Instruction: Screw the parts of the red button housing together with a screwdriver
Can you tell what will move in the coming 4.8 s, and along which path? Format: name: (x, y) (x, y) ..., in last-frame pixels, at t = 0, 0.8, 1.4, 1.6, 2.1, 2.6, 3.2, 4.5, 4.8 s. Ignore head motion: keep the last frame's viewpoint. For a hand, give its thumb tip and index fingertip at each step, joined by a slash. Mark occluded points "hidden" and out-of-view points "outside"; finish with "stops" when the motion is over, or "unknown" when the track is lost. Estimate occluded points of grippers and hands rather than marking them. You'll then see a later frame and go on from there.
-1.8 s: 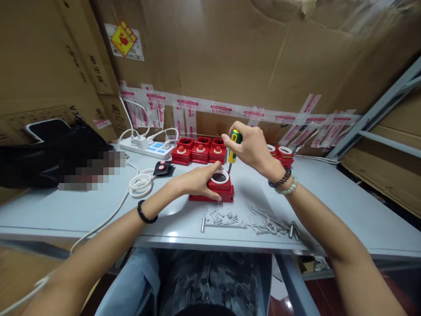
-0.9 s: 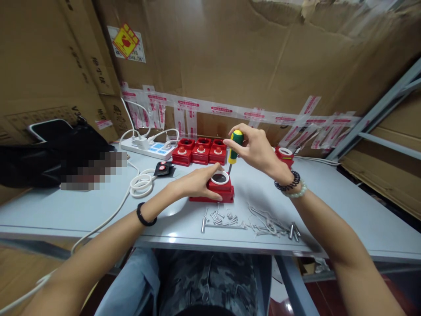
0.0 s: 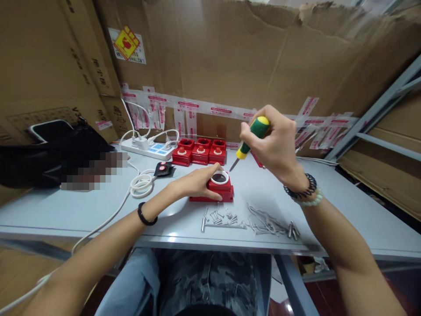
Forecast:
green and yellow screwdriver: (247, 145) (242, 181) (239, 182) (242, 180) (259, 166) stops
right hand: (242, 126)/(251, 130) (241, 166)/(246, 167) (238, 167)/(244, 168) (243, 163)/(250, 164) (266, 148)/(271, 152) (264, 149)/(270, 154) (267, 148)/(273, 152) (265, 149)/(269, 153) (263, 150)/(268, 154)

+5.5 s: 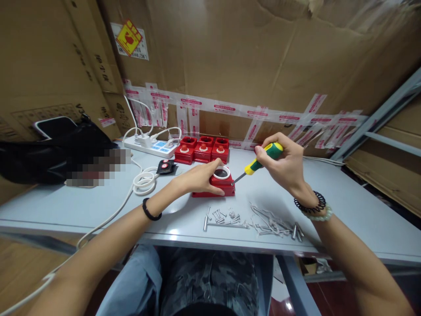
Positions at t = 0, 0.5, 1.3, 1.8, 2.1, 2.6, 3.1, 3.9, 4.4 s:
green and yellow screwdriver: (255, 165) (243, 161) (236, 158) (238, 156) stops
right hand: (257, 148)/(263, 151) (234, 140)/(249, 146) (232, 146)/(227, 139) (235, 137)/(233, 133) (231, 139)/(236, 138) (232, 142)/(233, 142) (237, 144)/(230, 139) (231, 144)/(244, 146) (230, 140)/(244, 144)

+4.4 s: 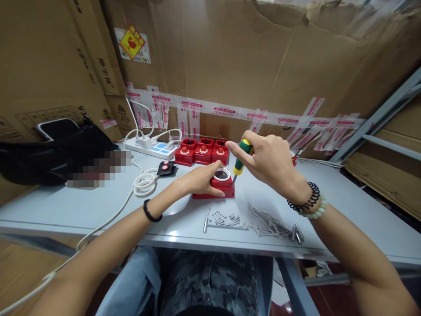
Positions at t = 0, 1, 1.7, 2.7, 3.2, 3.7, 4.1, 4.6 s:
right hand: (230, 143)/(244, 146) (237, 146)/(232, 137) (232, 144)/(243, 144) (234, 138)/(246, 146) (229, 151)/(233, 150) (230, 154)/(224, 140) (229, 154)/(235, 149) (239, 143)/(248, 148)

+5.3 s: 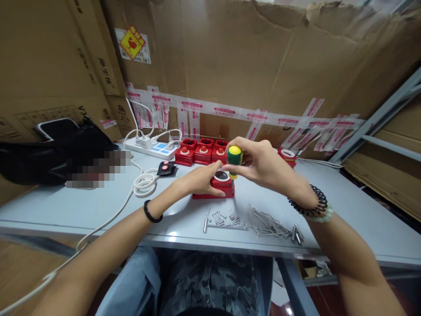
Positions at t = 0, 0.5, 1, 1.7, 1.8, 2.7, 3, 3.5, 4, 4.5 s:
green and yellow screwdriver: (234, 163) (241, 162) (260, 155) (264, 166) (263, 167) (255, 178) (250, 184) (249, 184) (246, 185) (246, 187)
red button housing with white ring: (218, 184) (218, 185) (218, 184) (212, 176) (212, 176) (216, 180) stops
left hand: (224, 194)/(222, 175) (224, 196)/(225, 171) (225, 193)/(223, 172) (204, 187)/(212, 168) (209, 186)/(212, 166) (218, 187)/(220, 171) (217, 187)/(219, 168) (219, 193)/(219, 153) stops
right hand: (223, 169)/(228, 158) (233, 153)/(249, 150) (254, 140)/(272, 146) (258, 154)/(273, 156) (257, 155)/(271, 157) (250, 162)/(261, 164) (243, 170)/(255, 169) (241, 171)/(254, 170) (241, 170)/(252, 171) (238, 175)/(250, 174)

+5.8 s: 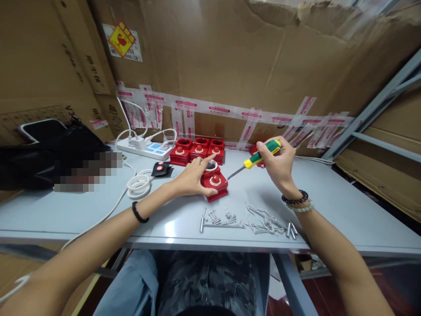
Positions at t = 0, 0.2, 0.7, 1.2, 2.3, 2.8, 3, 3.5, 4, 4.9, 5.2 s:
green and yellow screwdriver: (255, 159) (256, 159) (250, 161) (250, 161) (231, 157) (229, 155) (231, 156) (230, 156) (229, 156) (232, 159) (232, 159)
right hand: (257, 142)/(265, 148) (257, 142)/(266, 147) (249, 146)/(258, 149) (251, 146)/(259, 149) (228, 130)/(228, 141) (225, 141)/(222, 138) (223, 137)/(235, 138) (229, 137)/(224, 132) (225, 142)/(222, 137) (225, 142)/(227, 134) (224, 141)/(229, 142)

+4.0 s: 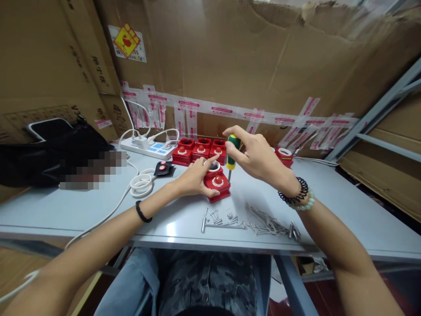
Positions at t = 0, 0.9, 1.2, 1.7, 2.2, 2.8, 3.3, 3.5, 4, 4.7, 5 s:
right hand: (227, 143)/(224, 138) (227, 143)/(229, 135) (227, 142)/(232, 143) (229, 146)/(231, 134) (231, 145)/(227, 135) (230, 144)/(222, 137) (232, 140)/(231, 137) (233, 152)/(224, 140) (232, 138)/(241, 146) (228, 153)/(232, 143) (231, 148)/(240, 144)

